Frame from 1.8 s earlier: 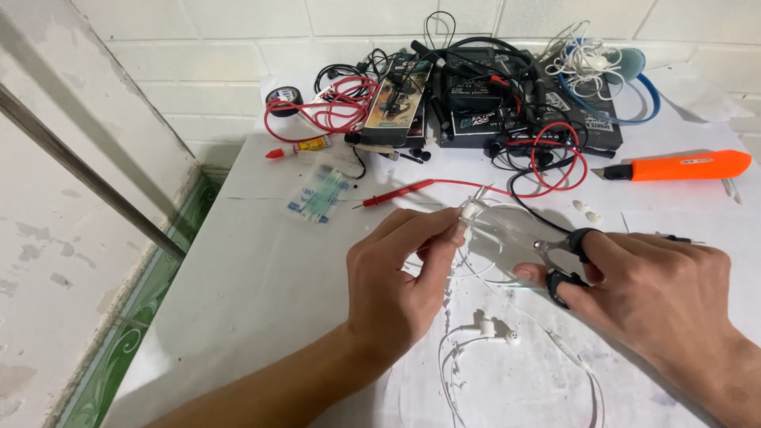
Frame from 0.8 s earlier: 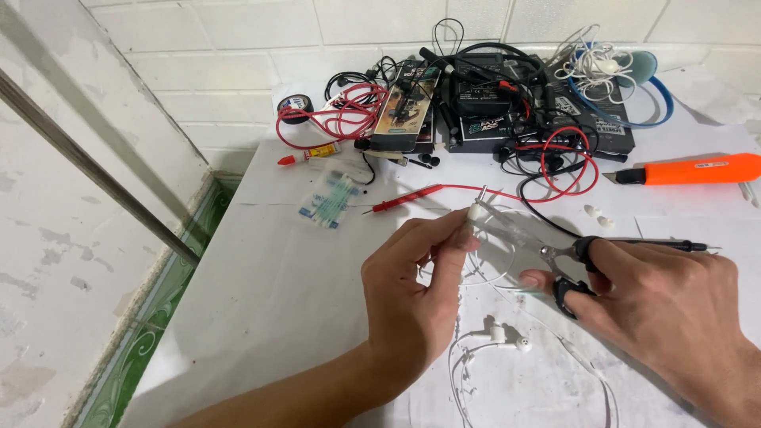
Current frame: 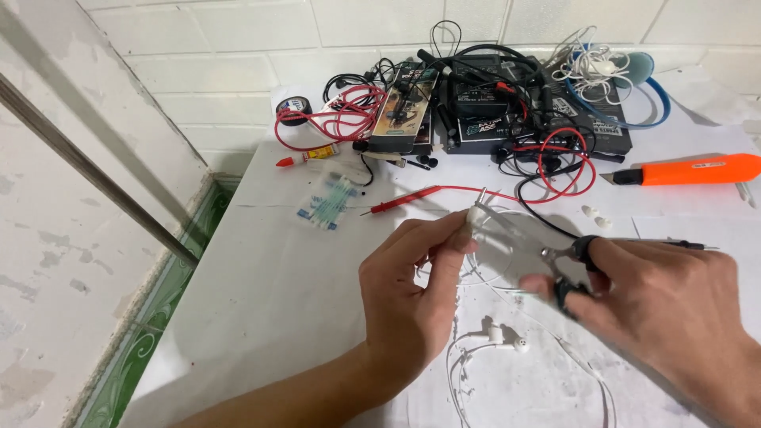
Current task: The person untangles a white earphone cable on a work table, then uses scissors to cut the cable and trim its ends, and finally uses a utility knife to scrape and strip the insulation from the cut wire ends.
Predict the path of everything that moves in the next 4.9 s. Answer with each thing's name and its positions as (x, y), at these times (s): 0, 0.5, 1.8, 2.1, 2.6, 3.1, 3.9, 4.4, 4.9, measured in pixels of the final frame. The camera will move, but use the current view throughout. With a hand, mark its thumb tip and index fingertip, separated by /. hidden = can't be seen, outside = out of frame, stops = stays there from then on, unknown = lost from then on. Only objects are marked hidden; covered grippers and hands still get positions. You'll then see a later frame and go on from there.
right hand: (538, 282)/(618, 292) (541, 272)/(624, 287) (543, 265)/(628, 285) (543, 266)/(633, 288) (544, 275)/(629, 292) (540, 277)/(629, 292) (541, 276)/(628, 290) (534, 283)/(626, 293) (534, 279)/(623, 298)

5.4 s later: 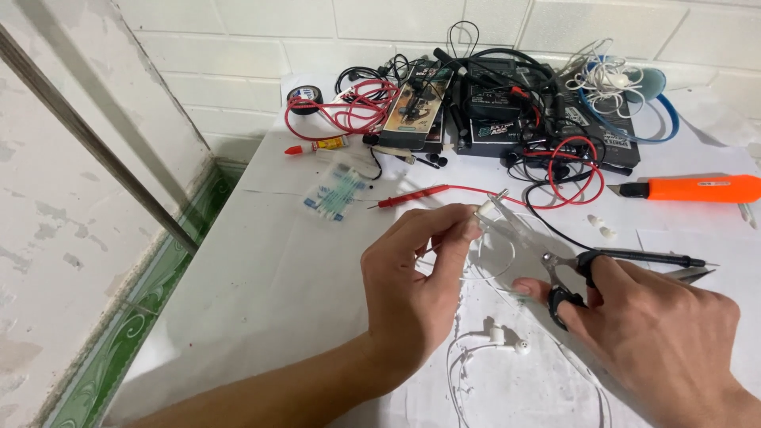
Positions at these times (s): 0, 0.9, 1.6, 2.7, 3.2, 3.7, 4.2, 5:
right hand: (530, 290)/(618, 307) (521, 292)/(606, 309) (554, 300)/(598, 307) (555, 291)/(597, 304) (521, 295)/(597, 303) (511, 298)/(598, 309) (519, 292)/(601, 305) (523, 294)/(605, 309)

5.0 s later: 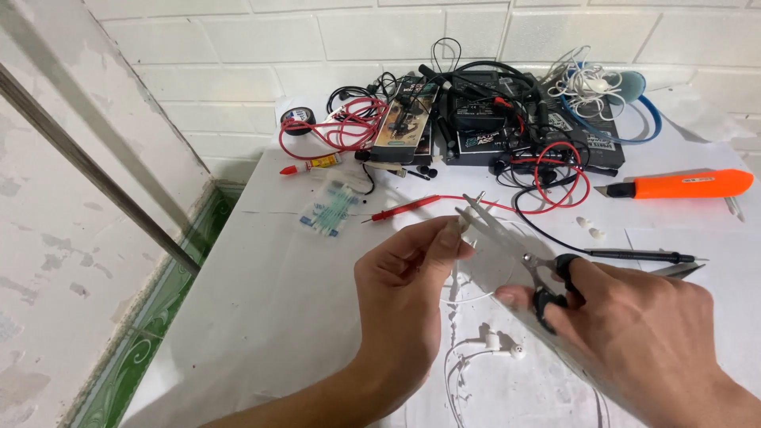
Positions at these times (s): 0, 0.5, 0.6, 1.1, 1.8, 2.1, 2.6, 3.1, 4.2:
black-handled scissors: (529, 260) (529, 255) (531, 264) (537, 255) (541, 249) (544, 246) (541, 248) (541, 247) (548, 244)
left hand: (456, 231)/(465, 221) (459, 232)/(466, 219) (463, 233)/(470, 223) (464, 236)/(467, 223) (461, 224)/(471, 226) (479, 239)/(490, 251) (496, 257)/(506, 251) (478, 240)/(483, 236) (475, 242)/(471, 259)
right hand: (513, 299)/(594, 310) (536, 295)/(600, 305) (514, 307)/(599, 307) (567, 295)/(602, 298) (521, 284)/(603, 298) (527, 282)/(610, 294) (530, 283)/(609, 292) (532, 284)/(601, 292) (538, 278)/(619, 286)

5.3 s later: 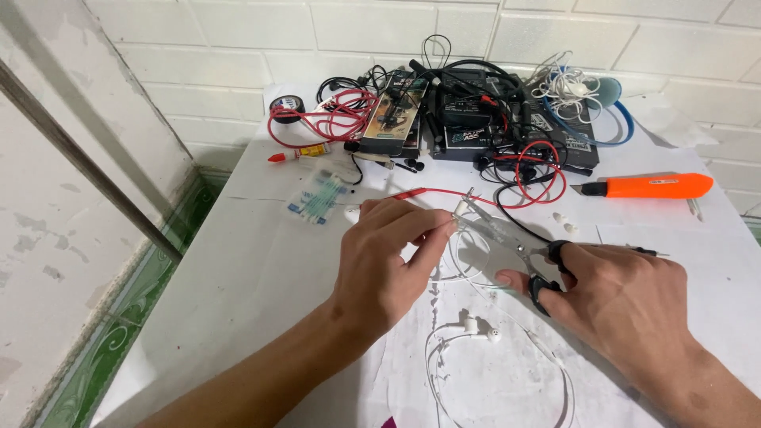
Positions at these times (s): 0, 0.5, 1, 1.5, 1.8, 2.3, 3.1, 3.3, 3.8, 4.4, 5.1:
black-handled scissors: (522, 250) (519, 251) (515, 256) (512, 260) (512, 262) (506, 262) (508, 263) (506, 266) (506, 264) (567, 248) (603, 224)
white earphone cable with jack plug: (465, 278) (463, 277) (464, 277) (466, 278) (468, 278) (471, 279) (473, 280) (471, 282) (474, 281) (473, 277) (509, 286)
left hand: (447, 222)/(448, 232) (444, 222)/(444, 233) (446, 224)/(448, 227) (446, 220)/(450, 224) (443, 220)/(449, 225) (449, 221)/(449, 217) (448, 219)/(450, 218) (448, 219)/(448, 217) (449, 218)/(448, 217) (442, 211)/(441, 201) (515, 269)/(521, 273)
right hand: (516, 275)/(585, 293) (515, 282)/(578, 294) (505, 289)/(574, 301) (497, 296)/(568, 305) (495, 296)/(561, 308) (492, 297)/(557, 314) (488, 306)/(556, 317) (488, 306)/(564, 321) (486, 307)/(555, 319) (527, 245)/(541, 301) (525, 255)/(543, 287)

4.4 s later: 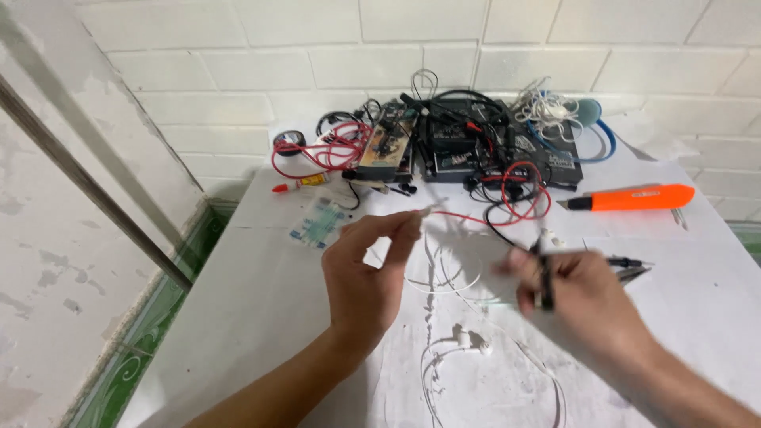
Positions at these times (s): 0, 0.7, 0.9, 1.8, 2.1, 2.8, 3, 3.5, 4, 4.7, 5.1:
black-handled scissors: (542, 259) (570, 236) (569, 233) (511, 268) (519, 260) (514, 258) (510, 260) (511, 267) (512, 263) (510, 269) (505, 271)
white earphone cable with jack plug: (452, 290) (488, 297) (489, 294) (451, 288) stops
left hand: (420, 230)/(419, 221) (490, 281)/(498, 285) (488, 277)/(497, 272) (436, 242)/(442, 242) (435, 243)/(436, 237) (434, 240)/(429, 256) (432, 240)/(432, 253) (432, 245)/(436, 242) (433, 246)/(438, 233) (437, 247)/(441, 242) (433, 247)/(437, 238)
right hand: (505, 258)/(522, 311) (503, 268)/(521, 297) (502, 267)/(528, 303) (504, 291)/(566, 302) (516, 282)/(584, 296) (510, 278)/(582, 289) (507, 284)/(574, 290) (503, 291)/(573, 303) (518, 292)/(570, 297) (500, 299)/(570, 304) (496, 306)/(564, 303)

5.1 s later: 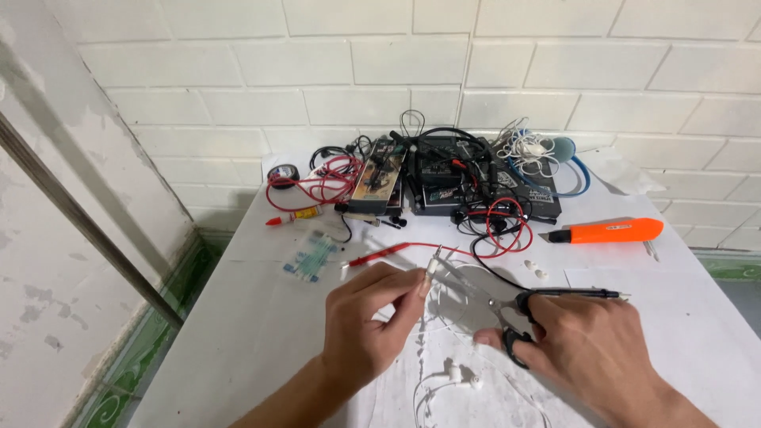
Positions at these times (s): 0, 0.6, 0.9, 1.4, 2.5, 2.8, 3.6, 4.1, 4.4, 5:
black-handled scissors: (493, 304) (492, 303) (494, 302) (502, 295) (489, 299) (487, 300) (486, 291) (481, 293) (482, 306) (484, 292)
left hand: (424, 284)/(428, 276) (426, 287)/(426, 274) (427, 286)/(427, 274) (414, 272)/(417, 267) (427, 276)/(430, 270) (424, 272)/(428, 270) (426, 274)/(430, 270) (425, 274)/(426, 272) (420, 281)/(423, 272) (431, 274)/(433, 263)
right hand: (486, 339)/(549, 335) (487, 340)/(547, 341) (487, 337)/(545, 335) (508, 322)/(555, 327) (485, 323)/(542, 333) (477, 327)/(538, 335) (487, 318)/(534, 325) (479, 323)/(530, 331) (471, 342)/(525, 340) (483, 320)/(532, 335)

